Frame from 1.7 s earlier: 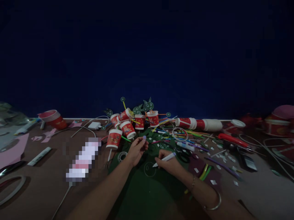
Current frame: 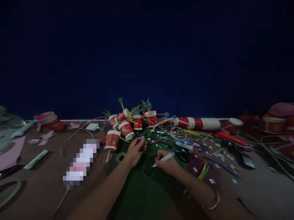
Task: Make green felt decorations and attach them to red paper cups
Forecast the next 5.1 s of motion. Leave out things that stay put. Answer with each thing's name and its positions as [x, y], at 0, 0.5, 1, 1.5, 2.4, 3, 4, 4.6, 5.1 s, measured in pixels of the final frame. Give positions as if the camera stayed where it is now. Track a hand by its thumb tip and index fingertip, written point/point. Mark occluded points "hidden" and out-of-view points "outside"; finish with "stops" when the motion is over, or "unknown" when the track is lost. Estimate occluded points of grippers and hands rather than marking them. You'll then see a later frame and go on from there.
right hand: [156, 160]/[160, 162] [155, 161]/[159, 163] [153, 160]/[158, 162] [153, 164]/[157, 166] stops

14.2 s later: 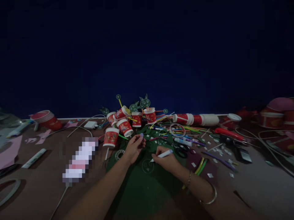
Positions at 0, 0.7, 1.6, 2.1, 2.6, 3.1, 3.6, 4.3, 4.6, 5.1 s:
right hand: [153, 155]/[159, 157] [154, 155]/[159, 157] [153, 154]/[158, 157] [152, 153]/[157, 157] [151, 157]/[153, 159] [152, 157]/[155, 159] [151, 157]/[154, 159] [149, 158]/[152, 160] [152, 154]/[156, 157] [153, 156]/[158, 158]

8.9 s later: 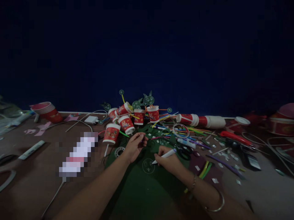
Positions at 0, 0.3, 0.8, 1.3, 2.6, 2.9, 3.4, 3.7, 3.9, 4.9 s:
right hand: [155, 155]/[160, 158] [154, 156]/[160, 158] [154, 156]/[159, 159] [154, 156]/[159, 158] [154, 154]/[159, 157] [151, 159]/[156, 161] stops

